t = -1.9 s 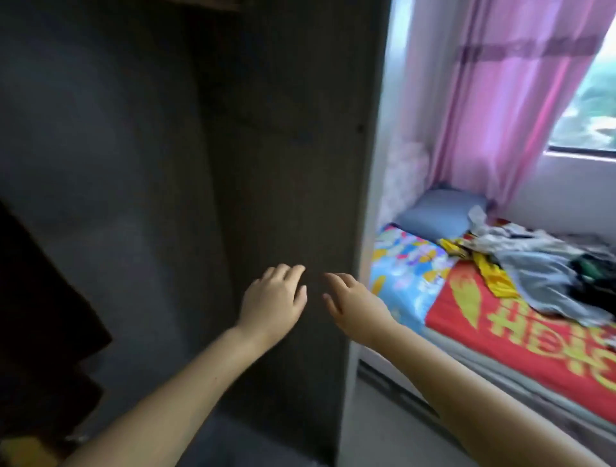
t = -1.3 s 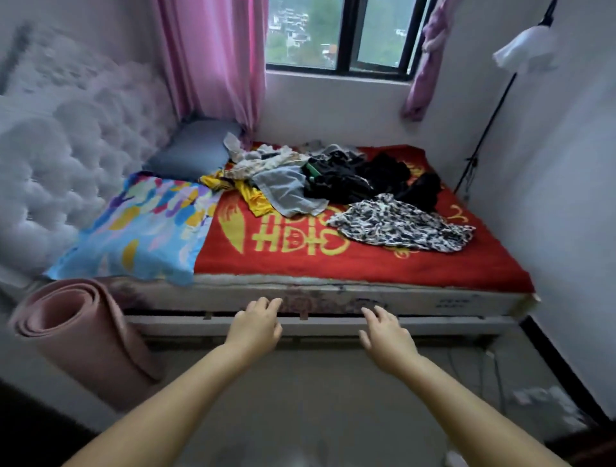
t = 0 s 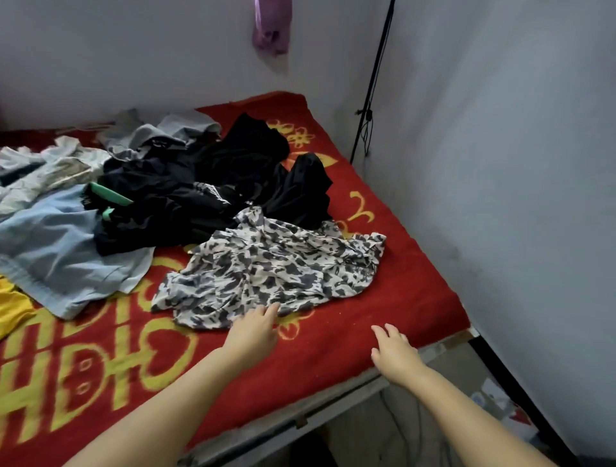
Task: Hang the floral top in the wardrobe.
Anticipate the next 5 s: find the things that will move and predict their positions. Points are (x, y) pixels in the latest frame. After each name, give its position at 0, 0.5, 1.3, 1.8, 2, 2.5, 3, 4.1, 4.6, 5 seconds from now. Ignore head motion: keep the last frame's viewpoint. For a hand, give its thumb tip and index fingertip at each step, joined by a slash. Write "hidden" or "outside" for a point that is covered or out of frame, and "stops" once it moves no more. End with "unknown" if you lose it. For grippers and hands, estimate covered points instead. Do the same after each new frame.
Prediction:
black and white floral top: (269, 270) (269, 270) (279, 251) (263, 242) (213, 254) outside outside hidden hidden hidden
left hand: (275, 326)/(278, 298) (340, 292)/(338, 267) (271, 255)/(280, 244) (126, 237)/(139, 216) (12, 229)/(33, 215) unknown
right hand: (373, 345)/(373, 322) (368, 266)/(367, 251) (363, 213)/(360, 219) (291, 128)/(275, 152) (177, 64)/(159, 95) unknown

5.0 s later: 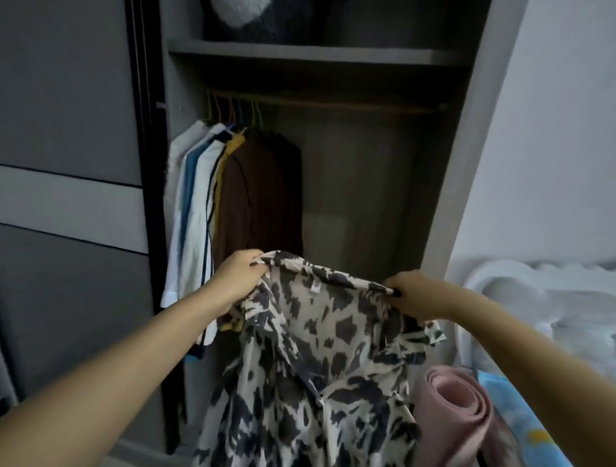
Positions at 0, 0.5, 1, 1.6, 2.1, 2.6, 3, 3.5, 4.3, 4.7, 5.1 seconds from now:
black and white floral top: (318, 371) (324, 277) (317, 224) (315, 236) (310, 273) (321, 287) (340, 302) (356, 313) (313, 238) (289, 178) (255, 183)
blue wire hanger: hidden hidden (421, 160) (395, 171) (374, 204) (350, 240) (358, 255) (356, 241) (319, 178) (295, 113) (247, 114)
left hand: (264, 266)/(270, 276) (311, 199)/(320, 200) (324, 180)/(325, 182) (330, 198)/(331, 198) (330, 222)/(330, 223) (310, 212)/(313, 212) (323, 235)/(327, 235) (331, 246)/(321, 252) (311, 190)/(308, 191) (295, 147)/(294, 134) (249, 122)/(253, 112)
right hand: (380, 297)/(383, 309) (364, 236)/(367, 236) (428, 143)/(434, 136) (398, 184)/(400, 177) (391, 191)/(374, 195) (362, 238)/(352, 242) (364, 250)/(359, 261) (366, 234)/(360, 236) (332, 204)/(334, 206) (297, 132)/(290, 139) (249, 148)/(247, 146)

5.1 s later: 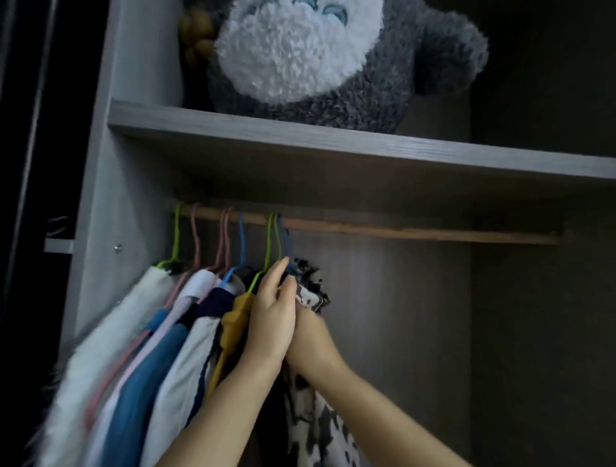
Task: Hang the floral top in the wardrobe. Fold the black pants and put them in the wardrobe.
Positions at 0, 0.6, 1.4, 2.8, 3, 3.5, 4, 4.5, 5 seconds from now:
black and white floral top: (318, 424) outside hidden hidden hidden hidden hidden hidden hidden
blue wire hanger: (288, 255) (285, 285) hidden hidden hidden hidden hidden hidden hidden
left hand: (288, 270)/(290, 249) (383, 364)/(382, 345) unknown
right hand: (280, 322)/(271, 316) (414, 361)/(413, 334) unknown

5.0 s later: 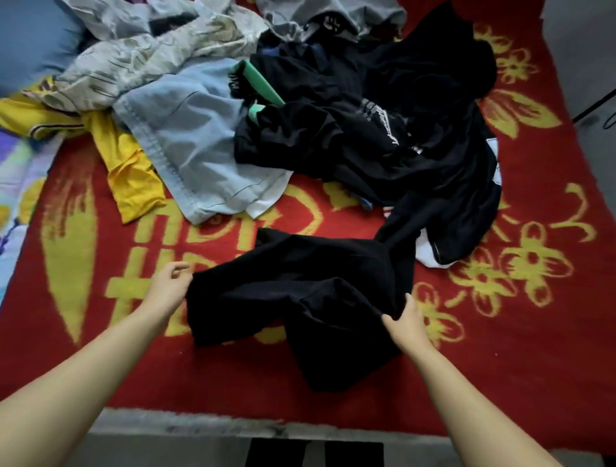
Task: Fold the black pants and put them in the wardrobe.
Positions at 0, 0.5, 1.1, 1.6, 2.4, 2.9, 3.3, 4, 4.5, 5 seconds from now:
black pants: (318, 294) (307, 290) (300, 330) (292, 329) (169, 298) hidden (8, 167) (245, 307) (345, 312) (349, 313)
left hand: (193, 275)/(194, 269) (294, 342)/(301, 319) (323, 309)/(305, 265) (236, 324)/(242, 311) (52, 240)/(70, 229) unknown
right hand: (384, 315)/(406, 295) (350, 342)/(354, 319) (318, 406)/(292, 403) (356, 364)/(357, 312) (179, 146)/(154, 147) unknown

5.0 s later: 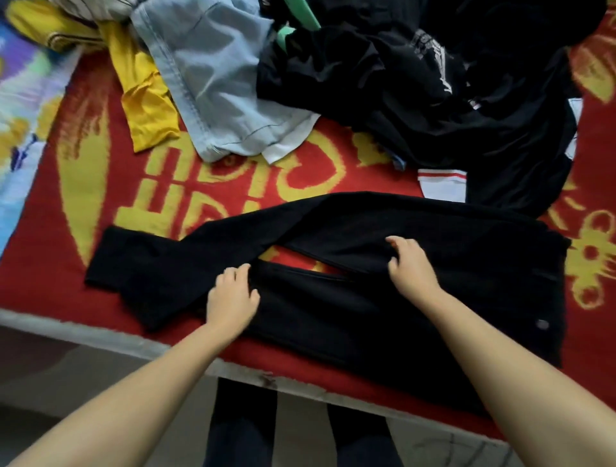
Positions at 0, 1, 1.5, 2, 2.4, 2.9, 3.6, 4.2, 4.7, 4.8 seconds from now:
black pants: (351, 279) (286, 250) (288, 252) (288, 260) (275, 280) (297, 301) (348, 309) (344, 322) (328, 321) (329, 317)
left hand: (256, 288)/(244, 264) (144, 183)/(137, 186) (112, 207)/(105, 214) (148, 173)/(158, 169) (101, 248)/(114, 247) (139, 286)/(149, 283) (376, 324)/(384, 314) (356, 375)/(367, 368) (267, 337)/(265, 303) (253, 332)/(250, 308)
right hand: (395, 260)/(388, 239) (255, 236)/(264, 219) (266, 252)/(265, 241) (321, 203)/(323, 195) (306, 281)/(305, 275) (300, 321)/(293, 307) (544, 341)/(535, 308) (518, 418)/(501, 394) (382, 370)/(373, 350) (341, 369)/(333, 341)

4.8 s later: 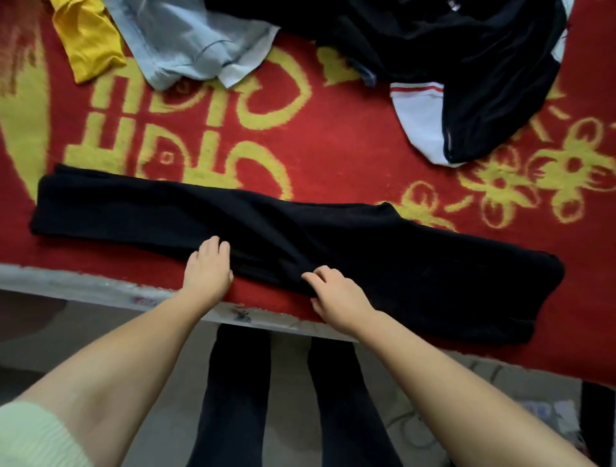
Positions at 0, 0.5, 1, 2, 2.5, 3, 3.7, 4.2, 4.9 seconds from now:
black pants: (303, 248) (268, 244) (230, 238) (201, 229) (170, 224) (305, 250) (321, 259) (365, 268) (395, 275)
left hand: (225, 268)/(221, 245) (178, 271)/(193, 264) (67, 205)/(43, 203) (54, 186)/(48, 187) (75, 200)/(82, 148) (198, 238)/(197, 206) (169, 222)/(167, 218) (294, 271)/(306, 228) (307, 253)/(286, 229)
right hand: (314, 296)/(307, 271) (302, 293)/(302, 278) (173, 249)/(185, 221) (90, 257)/(88, 233) (77, 161)/(92, 179) (264, 240)/(292, 211) (243, 260)/(259, 233) (342, 225)/(335, 233) (377, 270)/(402, 247)

